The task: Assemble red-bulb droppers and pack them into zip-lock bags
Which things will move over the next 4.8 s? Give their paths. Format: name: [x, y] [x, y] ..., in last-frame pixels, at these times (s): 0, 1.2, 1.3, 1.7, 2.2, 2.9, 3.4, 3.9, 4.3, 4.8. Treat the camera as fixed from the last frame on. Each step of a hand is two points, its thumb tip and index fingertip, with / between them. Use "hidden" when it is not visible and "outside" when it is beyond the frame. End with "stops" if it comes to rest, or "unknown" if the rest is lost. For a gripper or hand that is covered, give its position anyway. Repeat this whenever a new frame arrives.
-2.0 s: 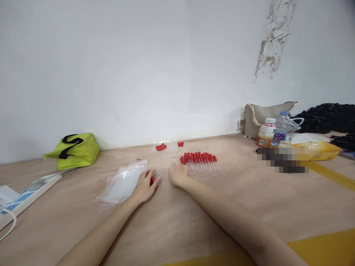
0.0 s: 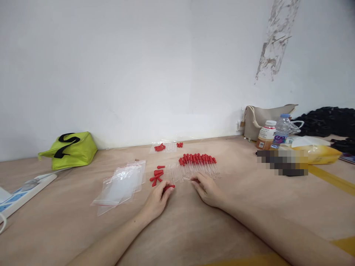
red rubber bulb: [170, 187] [175, 195] [176, 197] [174, 193] [191, 156] [181, 162] hidden hidden hidden hidden
clear glass dropper tube: [189, 180] [183, 193] [183, 196] [181, 193] [196, 162] [182, 169] hidden hidden hidden hidden
red rubber bulb: [161, 167] [161, 167] [161, 167] [161, 167] [161, 167] [161, 167] [161, 167] [160, 166] [160, 160] [174, 191]
left hand: [173, 188]/[174, 189] [178, 197]/[179, 200] [178, 198]/[179, 201] [176, 196]/[179, 195] [176, 205]/[181, 196] [176, 205]/[181, 195] [166, 179]/[168, 181] [161, 166]/[159, 166] [161, 163]/[160, 163] [177, 192]/[178, 193]
right hand: [195, 182]/[192, 183] [188, 193]/[187, 196] [188, 194]/[188, 198] [185, 195]/[183, 199] [197, 164]/[199, 171] [183, 166]/[184, 168] [178, 170]/[180, 172] [179, 171]/[180, 173] [180, 169]/[180, 171] [195, 184]/[189, 183]

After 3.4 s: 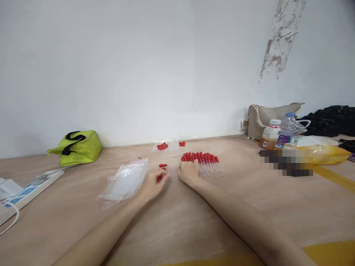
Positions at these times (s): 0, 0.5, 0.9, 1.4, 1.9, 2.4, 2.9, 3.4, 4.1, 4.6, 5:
red rubber bulb: [163, 166] [163, 163] [162, 158] [177, 187] [176, 188] [179, 193] [176, 197] [176, 192] [185, 160] [181, 161] hidden
clear glass dropper tube: hidden hidden hidden [191, 181] [187, 188] [187, 192] [186, 195] [185, 191] [187, 168] hidden hidden
left hand: [168, 176]/[170, 178] [163, 163]/[162, 164] [164, 160]/[162, 160] [179, 189]/[180, 190] [180, 190]/[179, 191] [181, 195]/[183, 198] [183, 197]/[183, 201] [183, 193]/[183, 195] [181, 195]/[182, 194] [177, 191]/[177, 191] [155, 174]/[156, 174]
right hand: [180, 167]/[182, 169] [181, 169]/[182, 171] [182, 167]/[182, 169] [197, 182]/[191, 181] [194, 189]/[189, 189] [192, 190]/[187, 191] [191, 193]/[191, 199] [190, 190]/[189, 197] [187, 166]/[190, 173] [180, 166]/[183, 169] [176, 170]/[178, 170]

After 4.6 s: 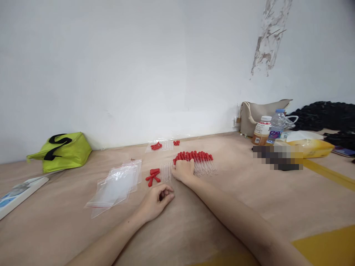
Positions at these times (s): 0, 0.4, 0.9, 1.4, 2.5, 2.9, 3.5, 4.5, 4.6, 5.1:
red rubber bulb: [149, 178] [147, 178] [149, 178] [170, 191] [168, 198] [169, 197] [180, 161] hidden hidden hidden
clear glass dropper tube: hidden hidden [170, 176] [187, 176] [179, 193] [179, 195] [187, 169] hidden hidden hidden
red rubber bulb: hidden hidden [155, 166] [155, 166] [155, 166] [155, 166] [155, 166] [155, 165] [155, 165] [153, 159]
left hand: [171, 193]/[172, 193] [148, 176]/[149, 176] [154, 179]/[155, 180] [174, 192]/[172, 194] [175, 198]/[175, 201] [175, 197]/[175, 200] [172, 194]/[174, 192] [154, 165]/[155, 165] [155, 164]/[155, 163] [157, 164]/[155, 164]
right hand: [174, 166]/[177, 169] [171, 171]/[172, 171] [170, 169]/[172, 167] [194, 178]/[192, 179] [186, 190]/[185, 193] [183, 192]/[185, 199] [189, 169]/[191, 176] [172, 168]/[175, 168] [172, 168]/[174, 168] [177, 167]/[179, 167]

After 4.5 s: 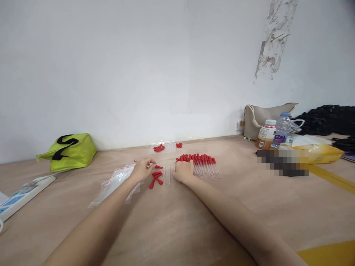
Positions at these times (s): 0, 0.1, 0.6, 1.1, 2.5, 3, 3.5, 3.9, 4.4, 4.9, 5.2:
red rubber bulb: [158, 167] [158, 167] [156, 161] [172, 192] [172, 199] [171, 196] [180, 163] [174, 164] [169, 166] stops
clear glass dropper tube: hidden hidden [178, 169] [185, 186] [183, 195] [181, 196] [185, 170] hidden hidden hidden hidden
red rubber bulb: hidden hidden hidden hidden hidden hidden [157, 174] [157, 174] [155, 175] [155, 171] [170, 180]
left hand: [157, 166]/[157, 167] [157, 166]/[158, 165] [159, 166]/[158, 166] [176, 192]/[176, 195] [177, 198]/[179, 201] [174, 197]/[176, 194] [173, 198]/[175, 198] [172, 199]/[174, 198] [157, 174]/[156, 175] [157, 170]/[155, 173] [171, 183]/[173, 180]
right hand: [175, 170]/[177, 171] [175, 171]/[176, 170] [180, 169]/[181, 170] [194, 189]/[188, 188] [189, 194]/[189, 200] [189, 197]/[188, 201] [184, 167]/[187, 172] [174, 169]/[178, 172] [168, 173]/[172, 172] [170, 170]/[173, 172] [191, 177]/[186, 175]

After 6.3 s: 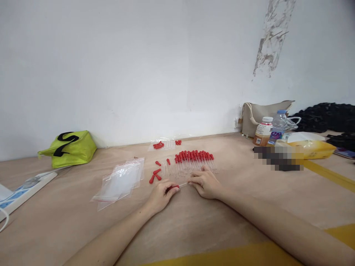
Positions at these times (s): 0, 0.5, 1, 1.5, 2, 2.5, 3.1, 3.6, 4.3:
red rubber bulb: [175, 188] [175, 191] [193, 163] [172, 159] hidden hidden hidden hidden hidden
clear glass dropper tube: [184, 184] [184, 188] [199, 169] [175, 166] hidden hidden hidden hidden hidden
red rubber bulb: [158, 163] [158, 163] [158, 163] [157, 163] [155, 159] [160, 182] [171, 182] [172, 186] [173, 192]
clear glass dropper tube: hidden hidden hidden hidden hidden hidden [184, 179] [182, 185] [182, 191]
left hand: [179, 187]/[180, 190] [180, 190]/[181, 192] [152, 168]/[151, 165] [157, 164]/[160, 162] [155, 162]/[156, 162] [163, 183]/[164, 186] [174, 184]/[176, 184] [176, 186]/[177, 187] [177, 193]/[178, 195]
right hand: [191, 182]/[187, 184] [190, 186]/[190, 192] [200, 172]/[202, 178] [175, 164]/[177, 169] [171, 165]/[175, 168] [170, 170]/[170, 173] [193, 179]/[188, 180] [191, 185]/[186, 186] [189, 189]/[189, 193]

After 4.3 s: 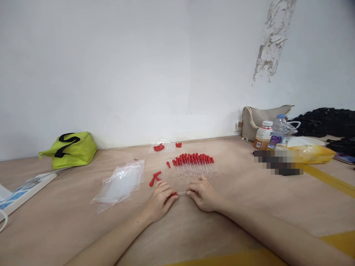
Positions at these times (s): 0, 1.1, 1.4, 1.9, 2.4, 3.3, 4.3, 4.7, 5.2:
red rubber bulb: [174, 194] [172, 161] [172, 163] hidden hidden hidden hidden hidden hidden
clear glass dropper tube: [182, 194] [176, 168] hidden hidden hidden hidden hidden hidden hidden
red rubber bulb: [157, 174] [157, 174] [156, 174] [156, 174] [151, 169] [175, 186] [178, 195] [178, 195] [186, 164]
clear glass dropper tube: hidden hidden hidden hidden [165, 175] [186, 186] [186, 194] [184, 194] [191, 173]
left hand: [177, 195]/[178, 197] [156, 172]/[156, 174] [162, 180]/[159, 176] [160, 179]/[161, 178] [154, 171]/[155, 171] [176, 188]/[179, 189] [181, 198]/[182, 200] [180, 197]/[182, 199] [160, 176]/[159, 172]
right hand: [189, 192]/[189, 196] [174, 165]/[177, 171] [172, 166]/[176, 170] [165, 172]/[169, 169] [164, 173]/[167, 168] [194, 188]/[190, 188] [193, 193]/[192, 195] [189, 192]/[192, 200] [189, 174]/[192, 180]

